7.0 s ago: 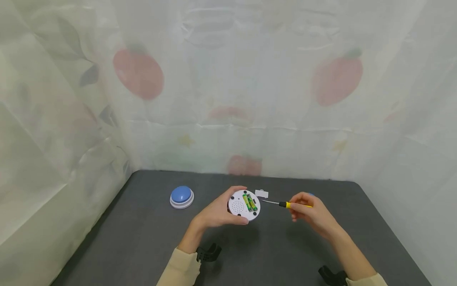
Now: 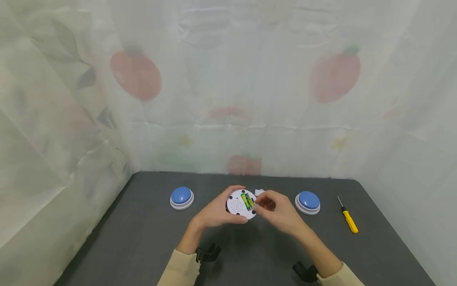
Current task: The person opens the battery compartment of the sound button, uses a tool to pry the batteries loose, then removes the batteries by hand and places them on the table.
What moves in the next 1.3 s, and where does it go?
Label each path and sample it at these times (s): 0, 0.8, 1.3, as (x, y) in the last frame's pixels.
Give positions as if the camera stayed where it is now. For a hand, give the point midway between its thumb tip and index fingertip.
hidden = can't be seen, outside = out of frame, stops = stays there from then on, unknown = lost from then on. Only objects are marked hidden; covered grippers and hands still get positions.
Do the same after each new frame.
green battery: (250, 201) (253, 199) (257, 195)
right hand: (250, 208) (253, 202) (256, 198)

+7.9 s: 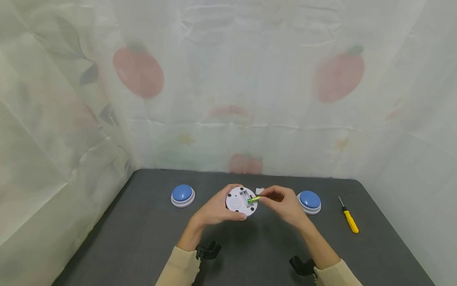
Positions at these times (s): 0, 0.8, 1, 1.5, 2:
green battery: (254, 199) (264, 195) (265, 195) (267, 197) (269, 200)
right hand: (255, 199) (265, 197) (266, 197) (267, 199) (270, 202)

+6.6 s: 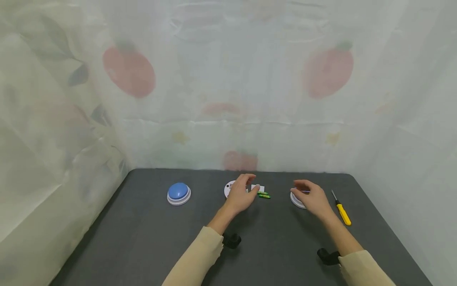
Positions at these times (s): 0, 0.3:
left hand: (253, 182) (265, 184)
right hand: (289, 186) (298, 185)

